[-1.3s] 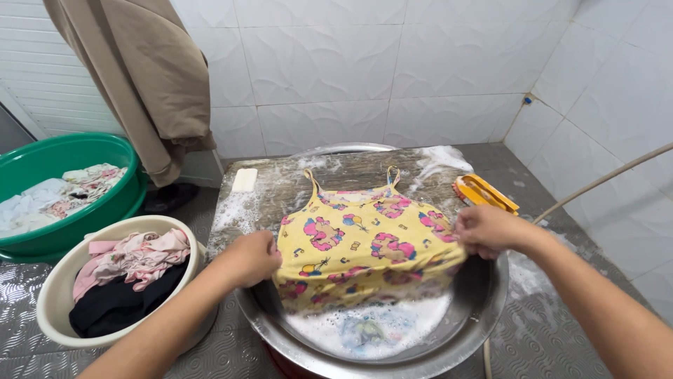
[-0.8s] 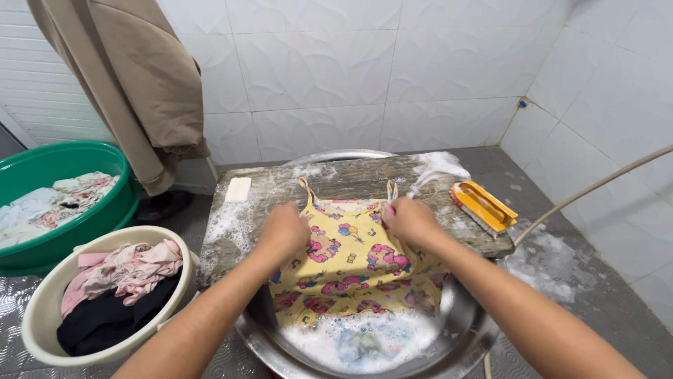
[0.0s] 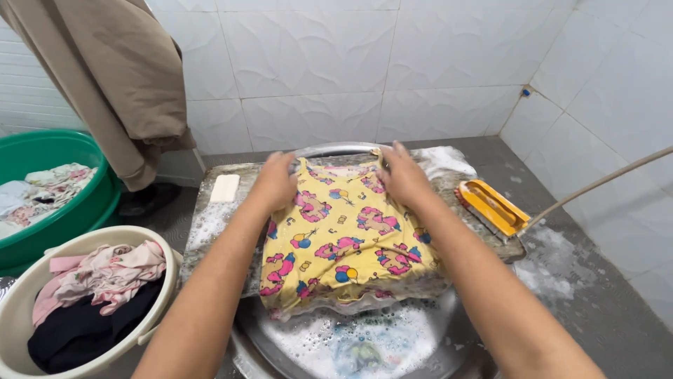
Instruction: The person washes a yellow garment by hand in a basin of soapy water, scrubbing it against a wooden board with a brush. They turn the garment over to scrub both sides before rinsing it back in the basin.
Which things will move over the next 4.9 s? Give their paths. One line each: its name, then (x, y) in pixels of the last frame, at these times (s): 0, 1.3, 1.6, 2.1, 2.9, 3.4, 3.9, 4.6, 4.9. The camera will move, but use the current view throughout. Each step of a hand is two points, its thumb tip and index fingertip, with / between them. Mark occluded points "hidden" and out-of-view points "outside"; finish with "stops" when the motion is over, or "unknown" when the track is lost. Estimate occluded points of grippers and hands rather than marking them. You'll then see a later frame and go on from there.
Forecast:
yellow patterned camisole: (345, 234) (356, 238) (357, 245) (350, 252) (347, 251) (346, 259) (352, 261) (361, 246) (369, 247)
orange scrub brush: (492, 210) (492, 210) (492, 210) (492, 210) (492, 210) (376, 215) (347, 218) (439, 209) (359, 276)
left hand: (293, 177)/(295, 154) (343, 312)/(341, 310) (348, 314)/(352, 303) (275, 321)/(282, 299) (281, 332)/(263, 338) (291, 268)/(280, 231) (290, 276)/(276, 234) (293, 280)/(277, 234) (294, 282)/(279, 234)
right hand: (380, 172)/(382, 152) (390, 307)/(393, 306) (414, 304)/(413, 299) (450, 263)/(448, 256) (461, 260)/(469, 257) (362, 230)/(371, 193) (336, 236)/(343, 214) (413, 228)/(427, 210) (356, 287)/(365, 247)

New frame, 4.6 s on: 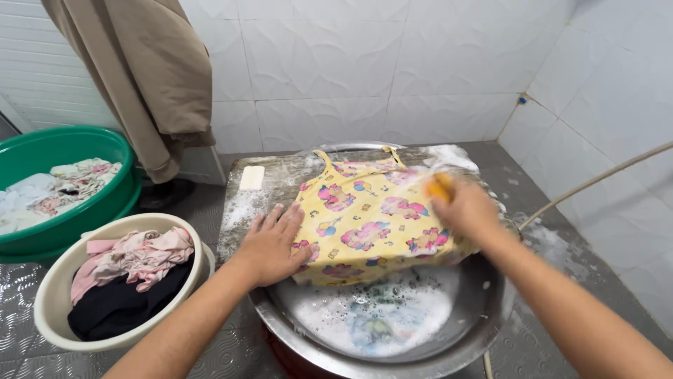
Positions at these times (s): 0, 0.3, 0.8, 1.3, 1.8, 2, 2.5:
yellow patterned camisole: (373, 223) (381, 225) (387, 230) (386, 226) (384, 226) (387, 220) (388, 226)
orange scrub brush: (445, 192) (375, 246) (354, 243) (337, 197) (320, 174) (300, 221) (314, 203)
left hand: (313, 250)/(297, 211) (314, 252)/(300, 211) (306, 250)/(300, 214) (305, 249)/(287, 205) (304, 249)/(279, 197) (304, 251)/(278, 193) (304, 247)/(305, 218)
right hand: (421, 208)/(433, 194) (369, 257)/(377, 224) (353, 252)/(355, 229) (336, 214)/(348, 200) (314, 192)/(326, 181) (301, 240)/(310, 214) (314, 210)/(328, 197)

